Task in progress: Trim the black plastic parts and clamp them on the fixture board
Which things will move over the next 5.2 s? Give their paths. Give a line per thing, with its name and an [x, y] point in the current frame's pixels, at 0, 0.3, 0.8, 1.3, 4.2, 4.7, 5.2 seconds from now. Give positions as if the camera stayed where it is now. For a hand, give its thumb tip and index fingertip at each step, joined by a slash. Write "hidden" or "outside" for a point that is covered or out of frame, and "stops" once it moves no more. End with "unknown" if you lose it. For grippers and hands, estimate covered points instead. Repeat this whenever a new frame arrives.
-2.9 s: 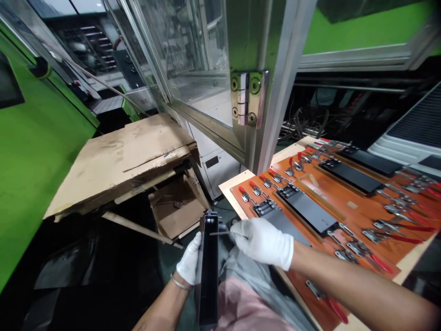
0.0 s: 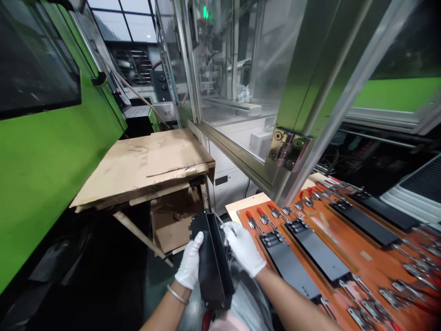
black plastic housing: [213, 260] [204, 258] [208, 274] [182, 262] [207, 238] [206, 239] [218, 246]
thin metal trimming tool: [221, 223] [217, 281] [220, 208] hidden [245, 261] [249, 262] [248, 273]
left hand: [204, 231]/[210, 235] [198, 232]/[207, 235] [202, 243]/[208, 247] [174, 244]/[189, 248] [185, 224]/[196, 218] [185, 226]/[196, 219] [205, 222]/[216, 222]
right hand: [227, 228]/[223, 232] [229, 277]/[221, 281] [222, 214]/[222, 217] unknown

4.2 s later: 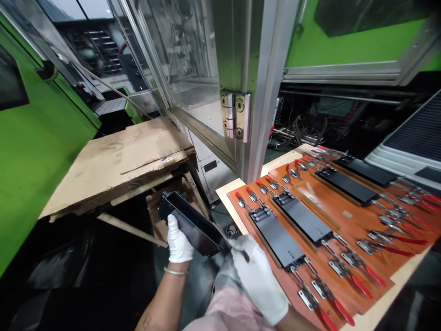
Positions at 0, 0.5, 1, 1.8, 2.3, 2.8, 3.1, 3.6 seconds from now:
black plastic housing: [193, 225] [193, 226] [203, 231] [218, 264] [207, 244] [210, 234] [204, 241] hidden
thin metal trimming tool: [227, 241] [231, 241] [227, 252] [231, 195] [214, 247] [208, 253] [207, 225] [201, 231]
left hand: [169, 216]/[180, 208] [169, 218]/[180, 210] [188, 211]/[199, 209] [209, 225]/[221, 232] [192, 217]/[208, 221] [201, 224]/[196, 211] [203, 228]/[201, 216] unknown
right hand: [233, 248]/[226, 248] [235, 247]/[229, 249] [240, 252]/[233, 262] [236, 202]/[237, 209] [219, 251]/[209, 245] [217, 250]/[212, 241] [216, 228]/[209, 234] [208, 232]/[201, 238]

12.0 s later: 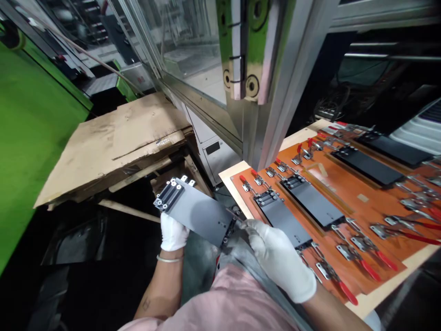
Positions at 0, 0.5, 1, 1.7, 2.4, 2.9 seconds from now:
black plastic housing: hidden [190, 210] [173, 201] [171, 200] [170, 199] [168, 199]
thin metal trimming tool: [239, 220] [234, 222] [217, 217] [214, 214] [215, 218] [221, 211]
right hand: [254, 231]/[241, 224] [215, 231]/[214, 225] [228, 228]/[219, 227] [224, 228]/[217, 223] [227, 234]/[218, 230] [228, 227]/[220, 216]

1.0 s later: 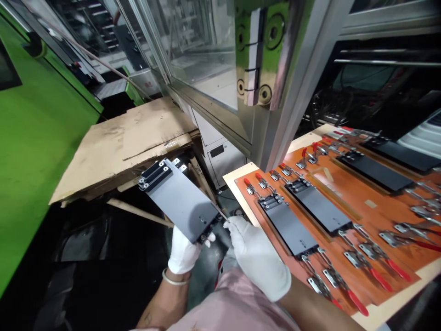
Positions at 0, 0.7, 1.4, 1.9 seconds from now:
right hand: [234, 228]/[226, 228] [231, 228]/[224, 223] [233, 234]/[225, 231] [235, 227]/[227, 216]

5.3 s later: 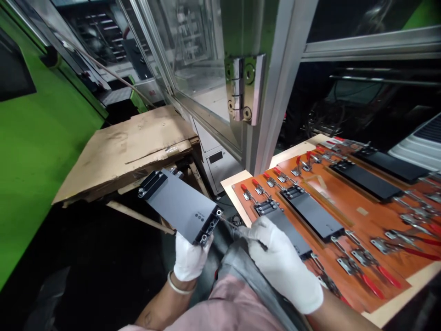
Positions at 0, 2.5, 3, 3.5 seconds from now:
black plastic housing: [180, 205] hidden [211, 218] [215, 220]
thin metal trimming tool: [238, 232] [208, 230] [227, 204] [230, 210]
right hand: [255, 234]/[241, 238] [224, 241]/[208, 235] [207, 216]/[216, 210] [211, 224]/[222, 224]

